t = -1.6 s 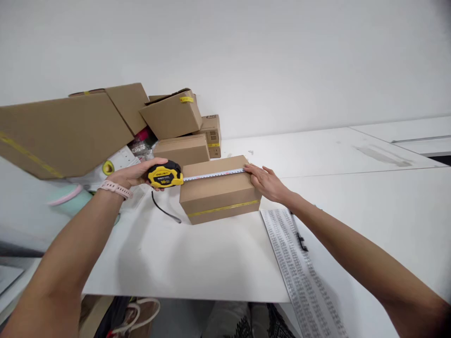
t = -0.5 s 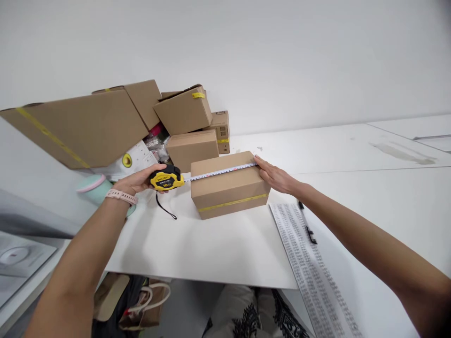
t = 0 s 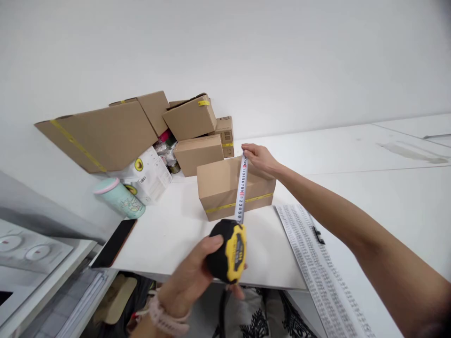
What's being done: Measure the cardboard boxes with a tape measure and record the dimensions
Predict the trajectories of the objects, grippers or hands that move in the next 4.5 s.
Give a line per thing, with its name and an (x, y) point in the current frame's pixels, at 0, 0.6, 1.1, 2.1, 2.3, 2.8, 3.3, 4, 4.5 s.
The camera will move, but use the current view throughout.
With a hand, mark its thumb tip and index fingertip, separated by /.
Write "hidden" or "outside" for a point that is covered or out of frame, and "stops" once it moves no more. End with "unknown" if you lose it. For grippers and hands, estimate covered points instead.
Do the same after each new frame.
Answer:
yellow and black tape measure: (227, 251) (284, 236) (287, 237) (205, 230) (189, 220) (218, 238) (269, 254) (287, 273) (286, 273)
left hand: (209, 232)/(228, 236) (282, 215)/(280, 216) (282, 222)/(285, 219) (205, 233)/(198, 211) (184, 223)/(187, 199) (203, 226)/(219, 210) (255, 229)/(280, 231) (270, 250)/(302, 255) (270, 251)/(299, 247)
right hand: (246, 149)/(239, 149) (235, 159)/(229, 161) (234, 161)/(229, 163) (278, 195)/(265, 186) (270, 179)/(267, 174) (257, 156)/(254, 147) (236, 154)/(239, 159) (237, 158)/(238, 160) (237, 159)/(238, 161)

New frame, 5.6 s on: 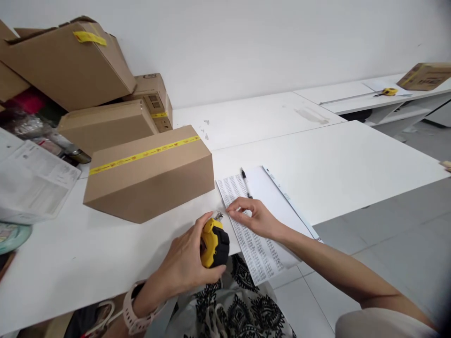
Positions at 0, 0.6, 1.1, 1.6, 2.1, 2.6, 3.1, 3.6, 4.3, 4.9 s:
yellow and black tape measure: (214, 243) (194, 220) (185, 217) stops
black and clear pen: (246, 184) (252, 175) (260, 169) (274, 164) (273, 166) stops
left hand: (220, 264)/(212, 213) (198, 223)/(197, 199) (268, 216)/(255, 193) stops
right hand: (232, 208)/(231, 211) (253, 172)/(243, 171) (254, 163)/(246, 165) (249, 170)/(256, 173) (250, 175)/(257, 178) stops

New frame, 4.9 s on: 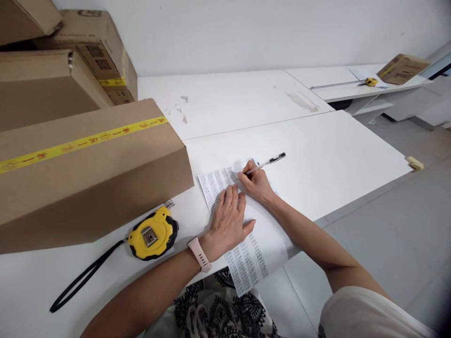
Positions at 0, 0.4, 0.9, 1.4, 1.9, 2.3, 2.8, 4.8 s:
yellow and black tape measure: (152, 235) (152, 235) (152, 235) (152, 235) (152, 235) (152, 235) (152, 235) outside
black and clear pen: (262, 165) (262, 165) (263, 165) (263, 164) (263, 164) (249, 201) (223, 257) (223, 257)
left hand: (254, 219)/(242, 193) (255, 218)/(242, 193) (254, 219)/(242, 193) (255, 219)/(242, 193) (254, 219)/(242, 193) (245, 217)/(244, 216) (133, 269)/(113, 260) outside
right hand: (239, 175)/(245, 177) (240, 175)/(246, 177) (240, 175)/(246, 177) (241, 175)/(247, 176) (241, 172)/(248, 175) (240, 184)/(228, 181) (236, 306)/(224, 303) (199, 158)/(207, 167)

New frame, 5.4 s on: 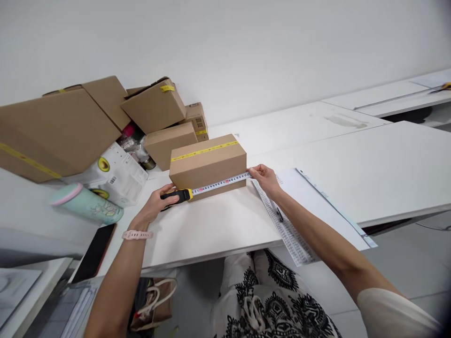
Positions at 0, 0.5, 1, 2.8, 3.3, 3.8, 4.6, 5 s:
yellow and black tape measure: (178, 196) (168, 191) (168, 188) (134, 220) (241, 311) (240, 293) (267, 286) (258, 290)
cardboard box with yellow tape stripe: (209, 166) (228, 192) (224, 189) stops
left hand: (180, 197)/(181, 185) (169, 175)/(172, 182) (171, 172)/(174, 182) (120, 203)/(138, 198) (224, 323)/(249, 271) (223, 283)/(250, 260) (252, 286)/(269, 253) (242, 288)/(261, 256)
right hand: (249, 168)/(252, 173) (252, 152)/(265, 160) (260, 157)/(247, 161) (250, 163)/(243, 165) (245, 136)/(239, 148) (224, 155)/(230, 162) (221, 157)/(233, 162) (221, 157)/(234, 162)

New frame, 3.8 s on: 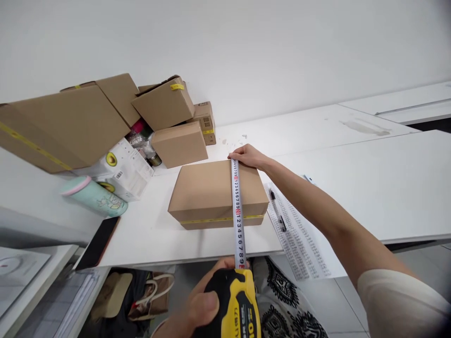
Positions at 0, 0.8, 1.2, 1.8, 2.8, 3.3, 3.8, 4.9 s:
yellow and black tape measure: (231, 305) (261, 313) (250, 316) (179, 304) (208, 274) (253, 248) (261, 271) (265, 274)
cardboard box with yellow tape stripe: (218, 193) (218, 193) (218, 193) (218, 193) (220, 173) (217, 175) (217, 175) (216, 180)
left hand: (214, 294)/(245, 270) (243, 302)/(265, 265) (233, 303)/(258, 267) (168, 267)/(174, 235) (188, 251)/(212, 219) (240, 215)/(259, 221) (240, 228)/(266, 237) (253, 243)/(260, 225)
right hand: (228, 156)/(234, 163) (225, 158)/(238, 164) (225, 158)/(238, 164) (265, 157)/(260, 159) (250, 156)/(252, 149) (233, 138)/(227, 137) (223, 143)/(221, 148) (225, 144)/(225, 150)

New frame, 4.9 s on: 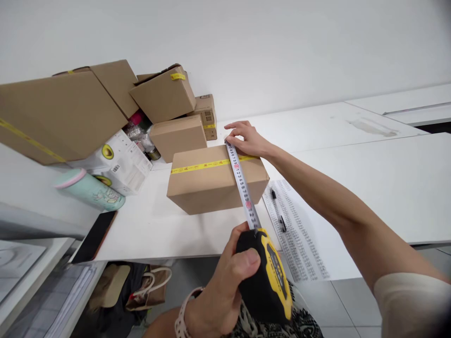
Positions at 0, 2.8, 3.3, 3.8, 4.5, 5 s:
yellow and black tape measure: (264, 276) (186, 172) stops
cardboard box with yellow tape stripe: (217, 178) (204, 188) stops
black and clear pen: (278, 209) (299, 187) (351, 171) (321, 154) (335, 146) (317, 171)
left hand: (256, 250)/(262, 227) (261, 204)/(268, 180) (320, 237)/(307, 206) (316, 232)/(304, 201) (316, 232)/(305, 202) (311, 224)/(298, 198)
right hand: (227, 140)/(227, 147) (302, 182)/(298, 171) (308, 173)/(299, 177) (287, 163)/(285, 171) (296, 146)/(303, 147) (289, 175)/(295, 178)

